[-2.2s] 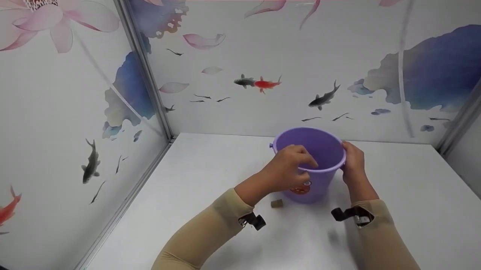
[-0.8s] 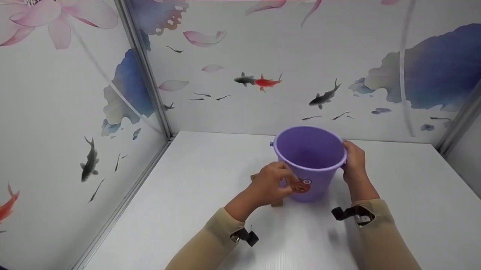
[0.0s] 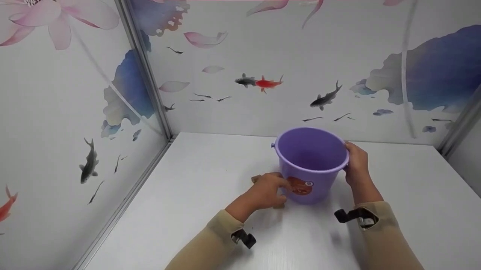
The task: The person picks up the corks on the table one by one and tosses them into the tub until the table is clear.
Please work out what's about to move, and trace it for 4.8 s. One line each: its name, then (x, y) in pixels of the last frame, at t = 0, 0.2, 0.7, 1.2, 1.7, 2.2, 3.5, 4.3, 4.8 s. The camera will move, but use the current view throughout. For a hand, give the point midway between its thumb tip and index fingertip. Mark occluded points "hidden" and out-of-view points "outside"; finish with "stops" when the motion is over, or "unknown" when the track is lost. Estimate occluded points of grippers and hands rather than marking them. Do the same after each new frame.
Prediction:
left hand: (290, 195) (289, 197) (289, 201) (285, 205) (285, 207) (283, 207) (285, 207) (286, 202) (291, 196)

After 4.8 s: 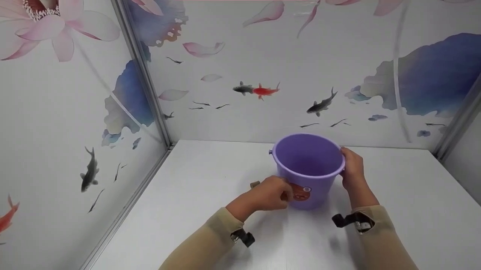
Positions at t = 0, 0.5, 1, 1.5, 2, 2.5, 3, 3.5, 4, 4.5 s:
left hand: (290, 202) (291, 199) (290, 195) (289, 190) (291, 183) (296, 173) (299, 166) (305, 160) (308, 149) (308, 144)

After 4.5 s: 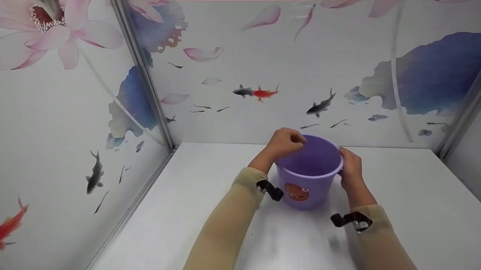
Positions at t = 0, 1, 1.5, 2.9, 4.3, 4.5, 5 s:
left hand: (307, 145) (311, 145) (312, 151) (281, 176) (264, 193) (265, 195) (264, 200)

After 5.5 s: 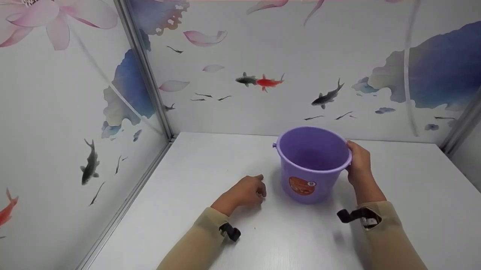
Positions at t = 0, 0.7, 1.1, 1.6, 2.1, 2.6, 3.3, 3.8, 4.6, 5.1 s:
left hand: (266, 197) (264, 202) (265, 203) (269, 197) (273, 187) (275, 179) (270, 165) (267, 149) (283, 131) (298, 128)

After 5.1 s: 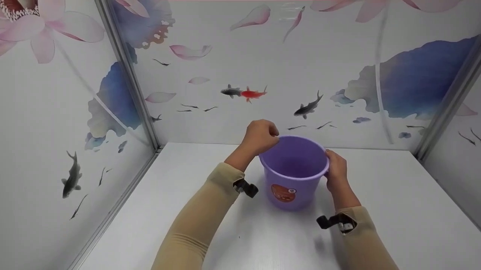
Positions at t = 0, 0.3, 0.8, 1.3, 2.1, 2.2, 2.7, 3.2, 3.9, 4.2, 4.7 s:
left hand: (279, 137) (285, 136) (296, 141) (302, 145) (299, 148) (298, 148) (286, 152) (269, 151) (254, 161) (252, 164) (255, 175)

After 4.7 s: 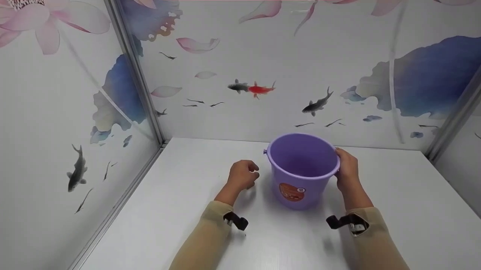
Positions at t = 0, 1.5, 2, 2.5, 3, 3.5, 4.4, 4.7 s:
left hand: (261, 172) (257, 184) (258, 183) (259, 180) (259, 173) (258, 169) (261, 153) (263, 149)

